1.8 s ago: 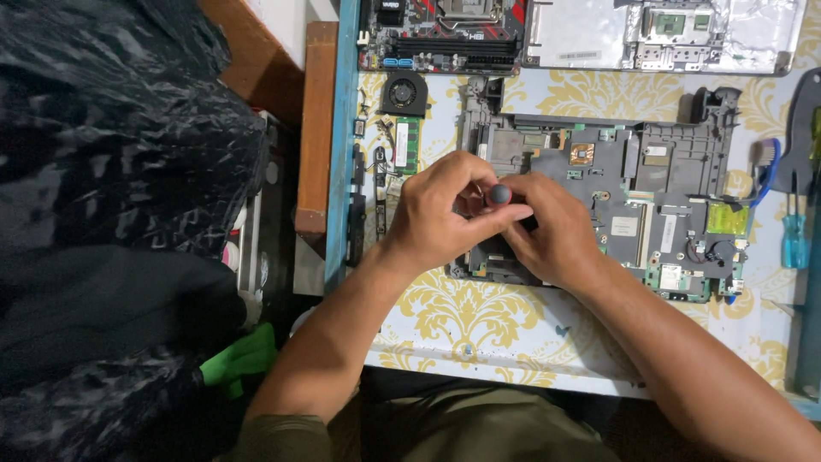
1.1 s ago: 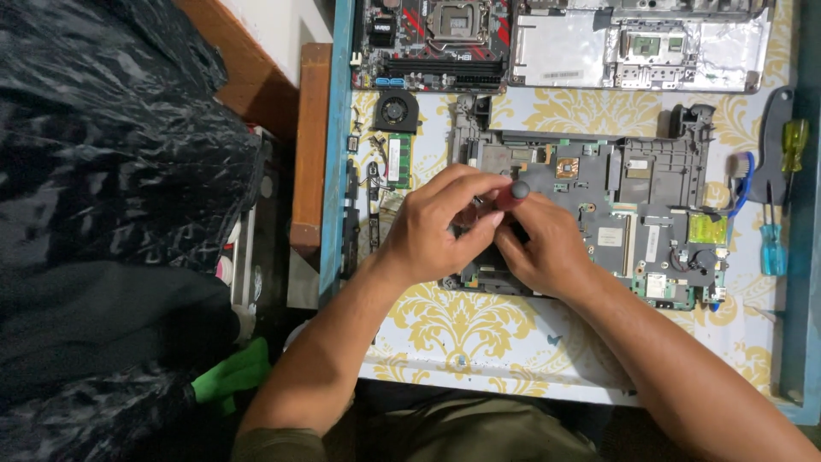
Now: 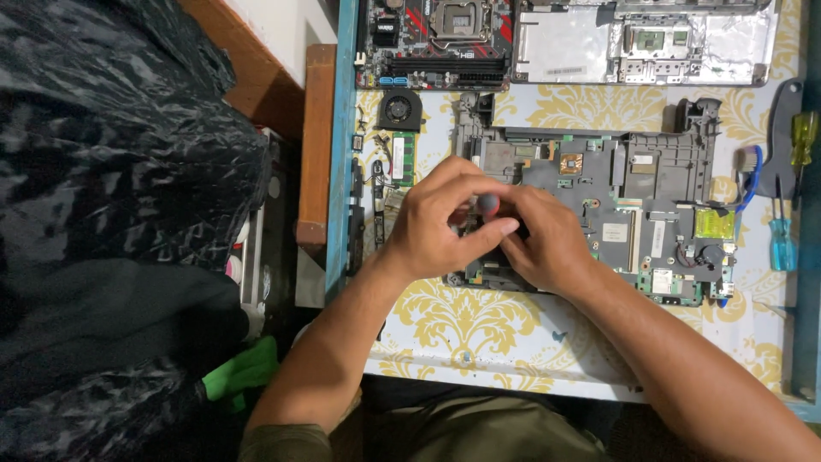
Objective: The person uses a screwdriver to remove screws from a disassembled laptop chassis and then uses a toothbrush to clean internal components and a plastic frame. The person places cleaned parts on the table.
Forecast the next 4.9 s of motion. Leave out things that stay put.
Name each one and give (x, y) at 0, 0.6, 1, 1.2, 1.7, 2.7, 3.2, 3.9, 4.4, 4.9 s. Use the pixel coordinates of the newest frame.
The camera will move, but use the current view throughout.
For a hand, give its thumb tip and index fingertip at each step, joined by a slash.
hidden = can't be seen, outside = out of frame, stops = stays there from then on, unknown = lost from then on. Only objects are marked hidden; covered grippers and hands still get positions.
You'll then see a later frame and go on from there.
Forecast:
red-handled screwdriver: (485, 205) (552, 157) (556, 158) (553, 162) (552, 169) (818, 90) outside outside (793, 157) (747, 179)
laptop heatsink with copper heat pipe: hidden (515, 228) (515, 228) (515, 228) (515, 228) (515, 228) (537, 234) (551, 203) (432, 170) (437, 164)
left hand: (512, 222)/(510, 190) (490, 216)/(491, 201) (495, 207)/(499, 202) (423, 167)/(429, 160) (353, 139)/(355, 150) (456, 198)/(462, 183) (521, 240)/(514, 232) (528, 226)/(531, 214) (434, 196)/(442, 167) (433, 177)/(447, 168)
right hand: (496, 221)/(490, 193) (515, 198)/(528, 183) (510, 197)/(527, 178) (513, 197)/(528, 178) (510, 203)/(523, 184) (667, 124)/(713, 125) (734, 148)/(779, 143) outside (748, 216)/(762, 192) (723, 204)/(735, 237)

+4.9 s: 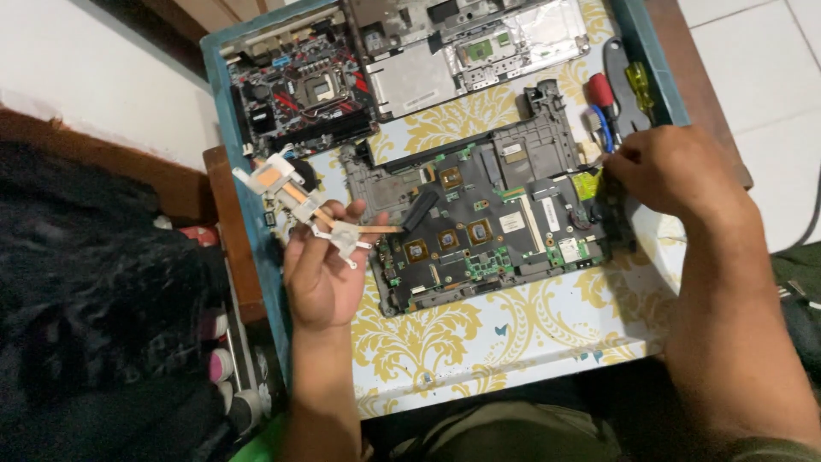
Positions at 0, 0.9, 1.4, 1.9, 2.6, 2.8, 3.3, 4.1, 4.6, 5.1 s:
laptop heatsink with copper heat pipe: (321, 217) (362, 232) (391, 223) (410, 219) (475, 182) (490, 178) (474, 165) (459, 178) (459, 175) (434, 180)
blue toothbrush: (605, 133) (535, 244) (489, 272) (474, 275) (488, 246) (481, 244) (483, 226) (475, 238) (482, 230) (494, 227)
left hand: (323, 228)/(329, 217) (350, 233)/(370, 217) (405, 266)/(410, 233) (442, 295)/(412, 217) (438, 284)/(462, 215) (445, 287)/(467, 223) (434, 269)/(463, 206) (427, 277)/(454, 210) (434, 272)/(454, 207) (446, 275)/(459, 216)
right hand: (607, 156)/(632, 180) (538, 245)/(541, 255) (487, 268)/(486, 283) (479, 295)/(484, 295) (509, 249)/(505, 232) (508, 245)/(498, 230) (512, 226)/(499, 213) (499, 238)/(489, 225) (496, 232)/(491, 222) (506, 229)/(504, 218)

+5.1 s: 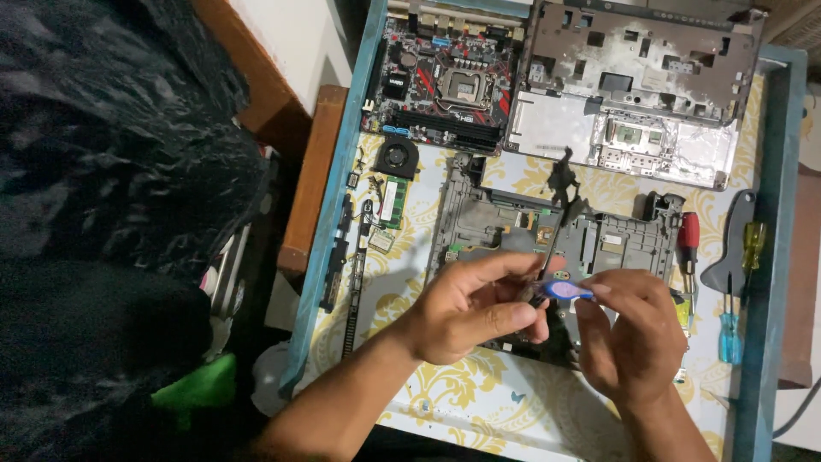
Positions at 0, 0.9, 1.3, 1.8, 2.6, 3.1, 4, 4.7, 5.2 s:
laptop heatsink with copper heat pipe: (559, 225) (521, 213) (494, 202) (471, 195) (471, 195) (479, 201) (477, 200) (512, 192) (546, 214)
blue toothbrush: (584, 294) (573, 282) (548, 295) (540, 297) (540, 299) (545, 299) (530, 304) (552, 300) (519, 314)
left hand: (529, 317)/(559, 268) (505, 277)/(531, 247) (500, 267)/(522, 238) (491, 267)/(503, 252) (491, 277)/(488, 268) (492, 263)/(521, 239) (496, 260)/(509, 273) (497, 252)/(506, 273) (491, 249)/(499, 271)
right hand: (588, 300)/(599, 291) (575, 294)/(585, 280) (558, 304)/(563, 293) (558, 308)/(556, 300) (557, 314)/(554, 296) (556, 311)/(558, 295) (548, 316)/(542, 303) (555, 312)/(559, 294) (534, 332)/(525, 312)

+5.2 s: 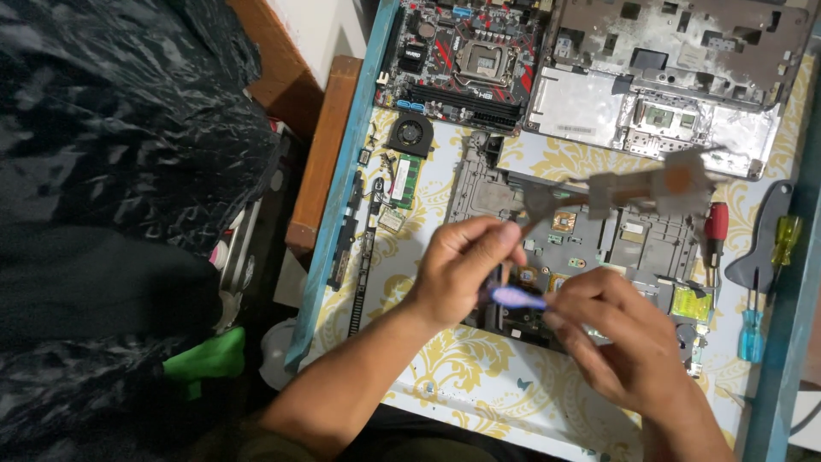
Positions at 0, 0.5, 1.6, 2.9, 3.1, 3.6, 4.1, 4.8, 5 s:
laptop heatsink with copper heat pipe: (575, 199) (581, 206) (500, 149) (579, 175) (588, 189) (587, 214) (573, 197) (586, 215) (582, 227)
blue toothbrush: (539, 303) (547, 295) (525, 309) (571, 266) (568, 268) (568, 276) (566, 271) (626, 248) (599, 252)
left hand: (513, 234)/(520, 258) (517, 239)/(527, 263) (464, 193)/(480, 210) (550, 276)/(560, 229) (543, 279)/(555, 230) (524, 271)/(541, 237) (525, 245)/(542, 217) (530, 246)/(561, 226) (531, 247)/(561, 241)
right hand: (554, 323)/(546, 301) (562, 314)/(557, 294) (551, 327)/(537, 306) (578, 280)/(588, 266) (580, 282)/(584, 266) (583, 294)/(578, 273) (578, 283)/(581, 270) (625, 255)/(637, 245) (605, 264)/(613, 253)

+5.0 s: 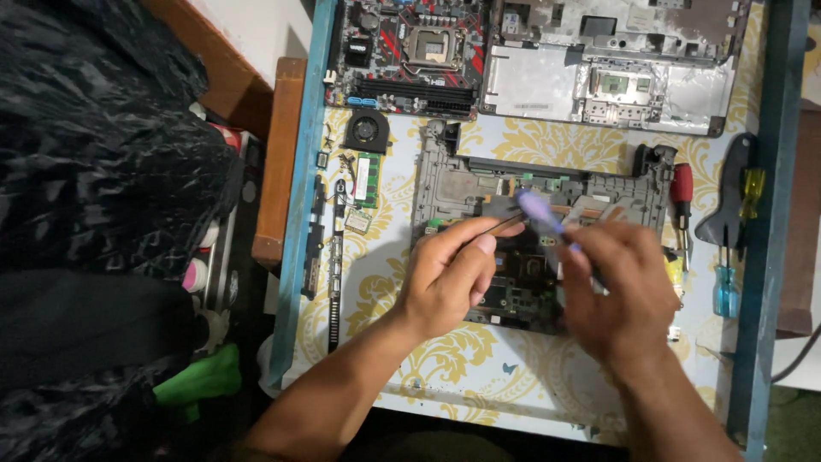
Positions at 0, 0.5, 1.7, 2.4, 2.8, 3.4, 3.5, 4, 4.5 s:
laptop heatsink with copper heat pipe: (539, 212) (532, 215) (526, 203) (570, 236) (576, 262) (522, 229) (531, 242) (533, 247) (527, 248)
blue toothbrush: (562, 234) (564, 228) (585, 226) (669, 241) (675, 247) (559, 252) (556, 247) (553, 249) (565, 244)
left hand: (489, 238)/(522, 227) (491, 239)/(519, 231) (515, 265)/(520, 266) (552, 297)/(562, 291) (541, 300)/(561, 254) (500, 249)/(513, 208) (511, 253)/(534, 230) (511, 255)/(538, 238) (499, 259)/(528, 231)
right hand: (569, 245)/(574, 234) (570, 240)/(577, 226) (586, 235)/(594, 223) (620, 234)/(634, 217) (607, 247)/(617, 233) (556, 264)/(558, 241) (559, 262)/(560, 241) (560, 264)/(559, 246) (566, 258)/(569, 240)

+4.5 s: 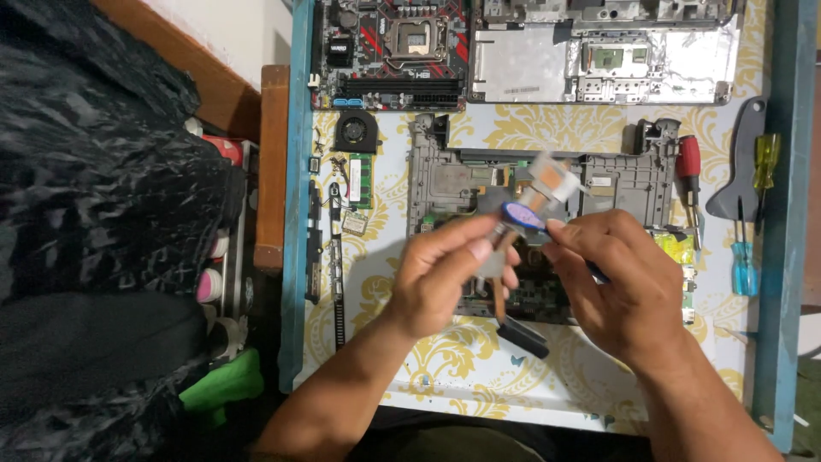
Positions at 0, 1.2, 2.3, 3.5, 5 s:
laptop heatsink with copper heat pipe: (511, 236) (487, 230) (474, 247) (467, 236) (508, 255)
blue toothbrush: (549, 230) (574, 214) (570, 210) (570, 220) (555, 225)
left hand: (482, 249)/(511, 218) (461, 236)/(485, 200) (447, 252)/(502, 208) (443, 241)/(488, 187) (507, 272)/(501, 232)
right hand: (552, 244)/(552, 226) (574, 223)/(577, 210) (570, 225)/(575, 209) (574, 229)/(574, 215) (561, 239)/(560, 222)

